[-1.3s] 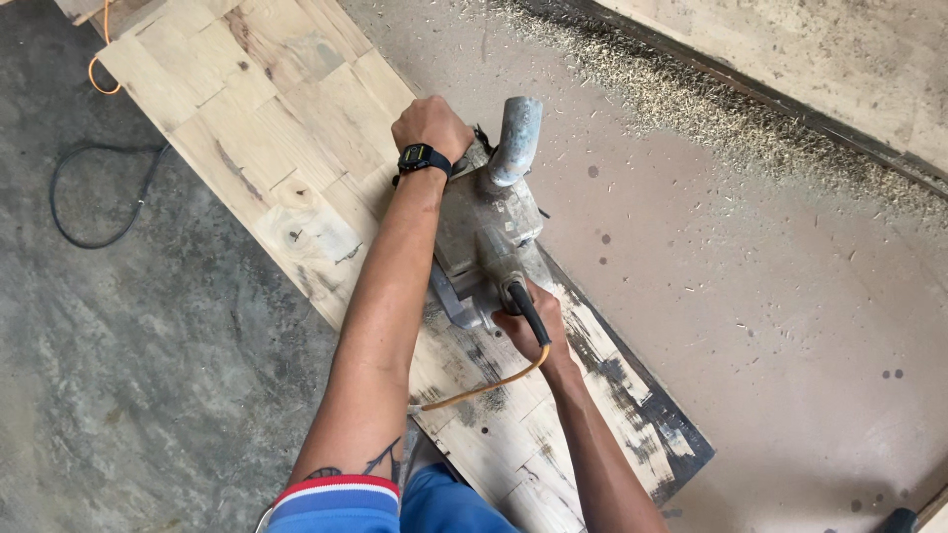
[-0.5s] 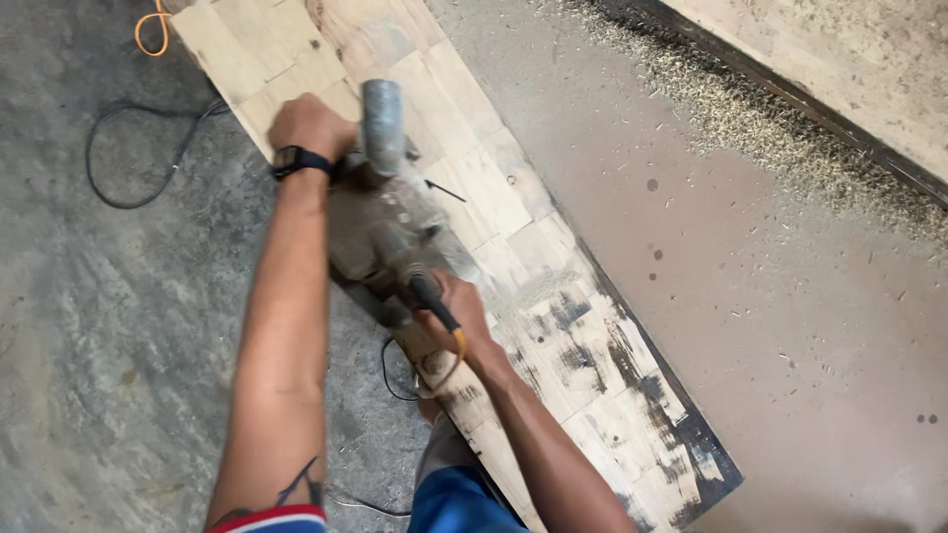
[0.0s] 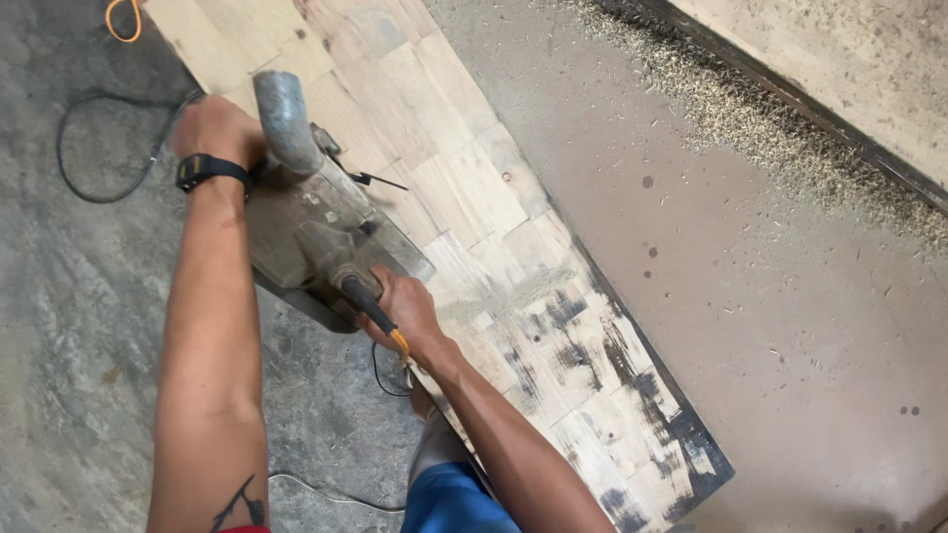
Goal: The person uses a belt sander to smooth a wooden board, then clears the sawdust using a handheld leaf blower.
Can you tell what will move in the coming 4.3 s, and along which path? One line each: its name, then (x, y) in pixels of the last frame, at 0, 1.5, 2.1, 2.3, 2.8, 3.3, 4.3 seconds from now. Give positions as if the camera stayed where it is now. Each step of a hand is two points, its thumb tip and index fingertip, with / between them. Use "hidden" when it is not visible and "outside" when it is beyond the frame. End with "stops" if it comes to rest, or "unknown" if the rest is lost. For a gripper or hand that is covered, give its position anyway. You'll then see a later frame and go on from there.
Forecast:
grey belt sander: (315, 234) (413, 381) (329, 266) (325, 253) (402, 330) (424, 345) (520, 288)
left hand: (259, 125)/(233, 128) (374, 287)/(354, 286) (256, 165)/(251, 174) (257, 148)/(247, 158) (366, 231)/(343, 230) (389, 253)/(370, 254) (502, 183)/(471, 172)
right hand: (361, 317)/(369, 294) (453, 453)/(456, 427) (371, 351)/(374, 321) (369, 331)/(367, 306) (440, 403)/(440, 374) (448, 419)/(451, 391) (528, 377)/(532, 359)

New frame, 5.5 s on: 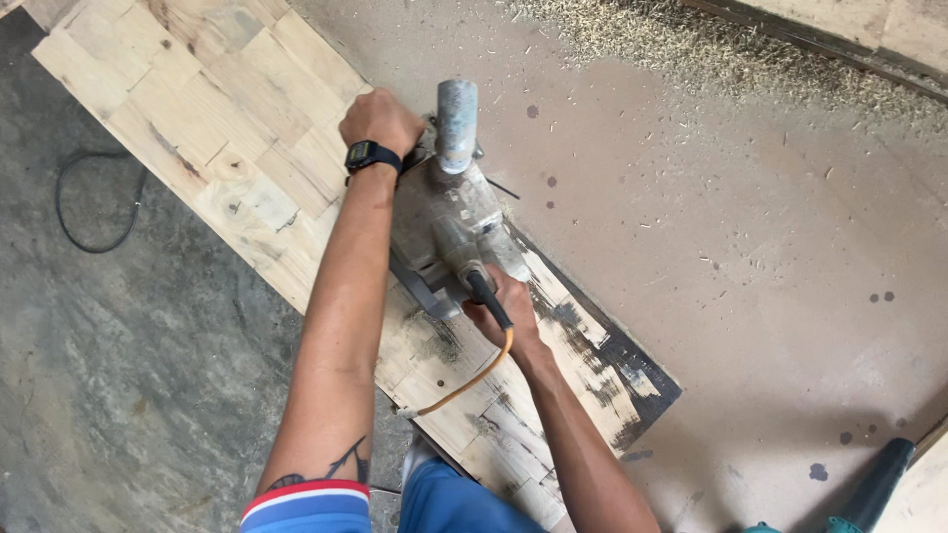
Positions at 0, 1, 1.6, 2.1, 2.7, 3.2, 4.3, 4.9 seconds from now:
grey belt sander: (447, 227) (348, 272) (312, 283) (360, 281) (452, 349) (364, 275) (458, 345) (368, 293)
left hand: (427, 121)/(398, 122) (298, 173)/(280, 176) (245, 189)/(241, 196) (314, 180)/(291, 184) (405, 252)/(397, 253) (321, 177)/(296, 179) (411, 253)/(402, 257) (321, 195)/(308, 201)
right hand: (472, 299)/(473, 289) (389, 344)/(396, 327) (358, 350)/(363, 331) (398, 355)/(407, 334) (490, 423)/(498, 412) (401, 355)/(409, 333) (494, 418)/(501, 409) (411, 368)/(422, 347)

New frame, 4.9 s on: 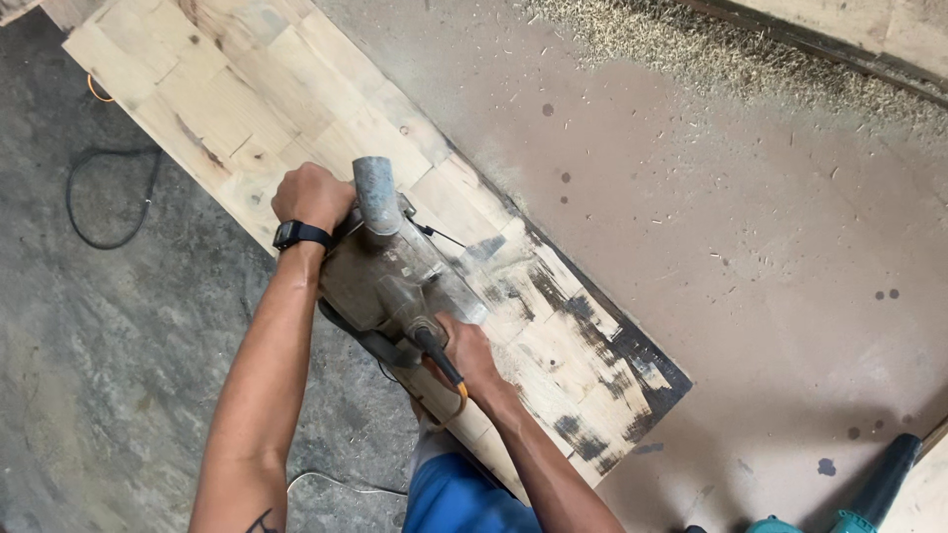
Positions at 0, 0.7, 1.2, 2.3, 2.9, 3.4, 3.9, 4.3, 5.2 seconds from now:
grey belt sander: (385, 281) (461, 269) (529, 244) (465, 269) (389, 307) (369, 308) (420, 270) (478, 248) (499, 249)
left hand: (343, 184)/(329, 190) (422, 167)/(406, 167) (492, 145)/(489, 151) (440, 168)/(419, 167) (347, 213)/(331, 217) (312, 219)/(308, 228) (393, 172)/(364, 173) (454, 145)/(430, 144) (478, 145)/(461, 150)
right hand: (426, 356)/(436, 336) (491, 347)/(493, 332) (549, 327)/(566, 320) (484, 348)/(489, 332) (427, 370)/(424, 353) (410, 367)/(408, 353) (452, 348)/(459, 330) (498, 331)/(500, 316) (512, 331)/(517, 317)

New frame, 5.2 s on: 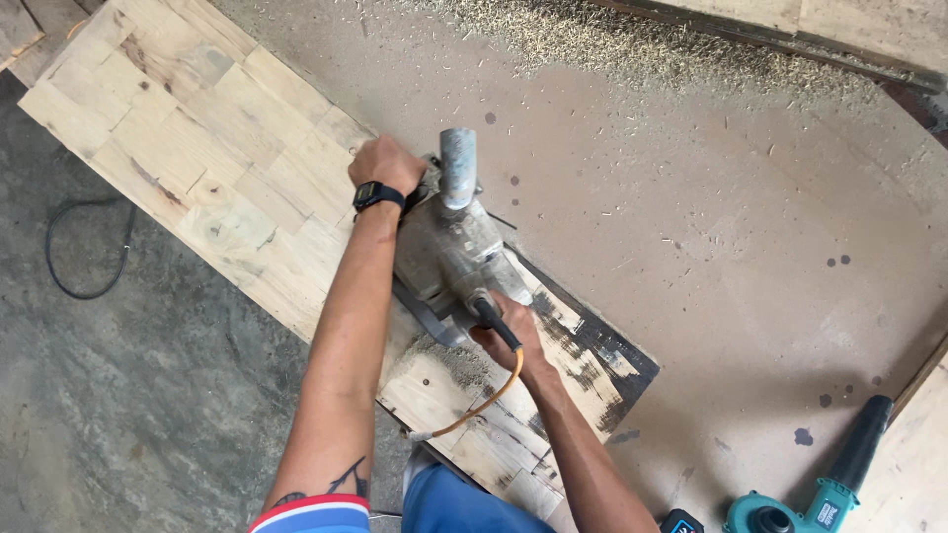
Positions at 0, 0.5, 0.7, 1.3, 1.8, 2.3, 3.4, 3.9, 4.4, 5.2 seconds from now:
grey belt sander: (450, 256) (378, 286) (346, 282) (367, 198) (455, 218) (548, 301) (366, 149) (488, 235) (565, 303) (351, 154)
left hand: (416, 158)/(403, 165) (336, 194)/(313, 196) (291, 194)/(276, 198) (306, 110)/(291, 114) (401, 131)/(390, 135) (494, 212)/(487, 230) (293, 80)/(281, 79) (416, 156)/(414, 166) (517, 212)/(498, 237) (279, 76)/(277, 84)
right hand: (473, 335)/(477, 321) (412, 360)/(416, 337) (391, 349)/(395, 330) (412, 275)/(410, 256) (493, 278)/(493, 275) (590, 367)/(605, 363) (429, 212)/(433, 199) (535, 305)/(542, 295) (611, 369)/(628, 361) (406, 210)/(413, 199)

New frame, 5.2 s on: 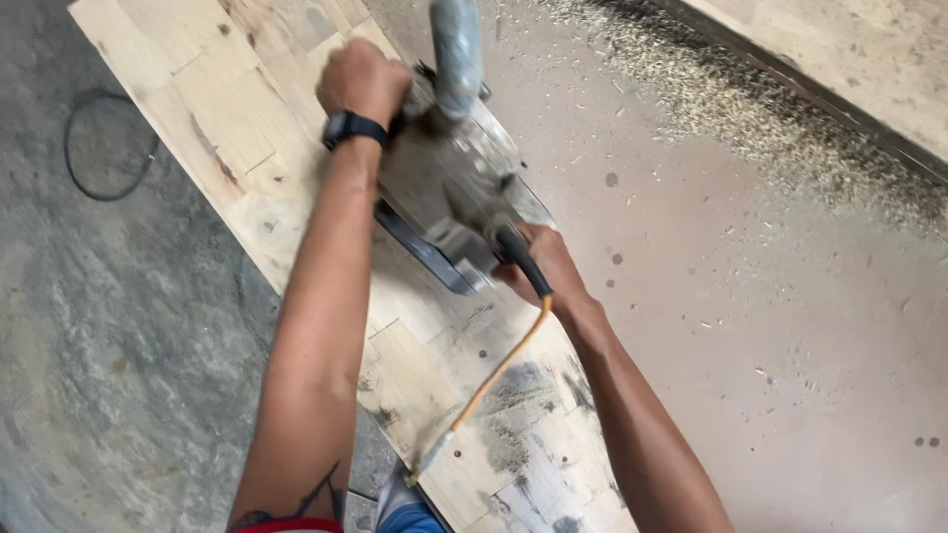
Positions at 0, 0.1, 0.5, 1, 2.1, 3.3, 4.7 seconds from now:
grey belt sander: (449, 185) (427, 157) (389, 131) (481, 263) (387, 409) (476, 404) (530, 396)
left hand: (390, 68)/(383, 72) (359, 46)/(352, 52) (362, 61)/(359, 71) (430, 141)/(424, 154) (339, 340)/(333, 326) (435, 309)/(427, 298) (526, 290)/(497, 276)
right hand: (497, 272)/(508, 261) (477, 248)/(487, 237) (454, 219)/(457, 206) (532, 359)/(539, 343) (415, 482)/(420, 450) (493, 492)/(497, 467) (528, 475)/(536, 457)

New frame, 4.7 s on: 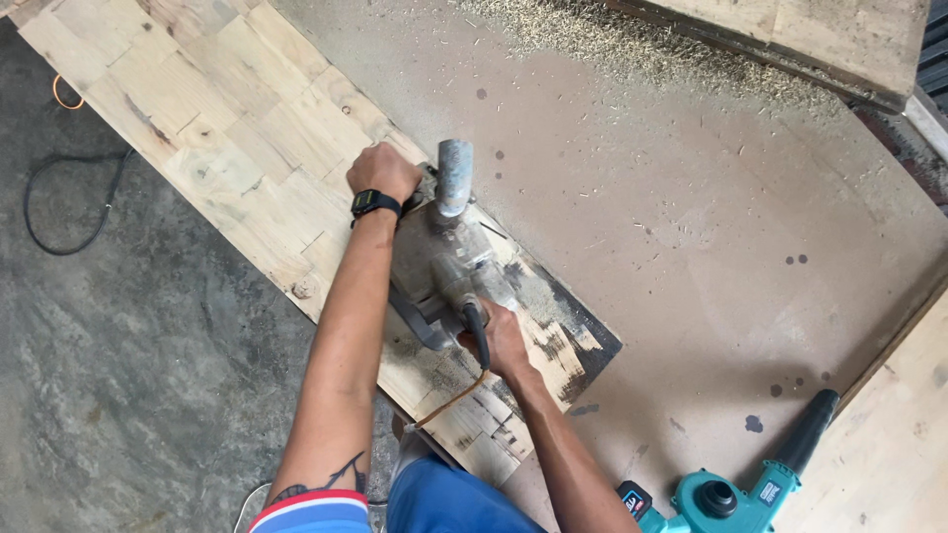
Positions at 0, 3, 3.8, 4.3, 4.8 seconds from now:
grey belt sander: (444, 266) (363, 339) (421, 399) (363, 341) (433, 401)
left hand: (416, 168)/(395, 168) outside (376, 324)/(351, 300) (330, 257)/(307, 262) (400, 321)/(397, 326)
right hand: (460, 341)/(464, 326) (410, 386)/(417, 382) (457, 470)/(463, 455) (401, 413)/(406, 391) (476, 453)/(471, 431)

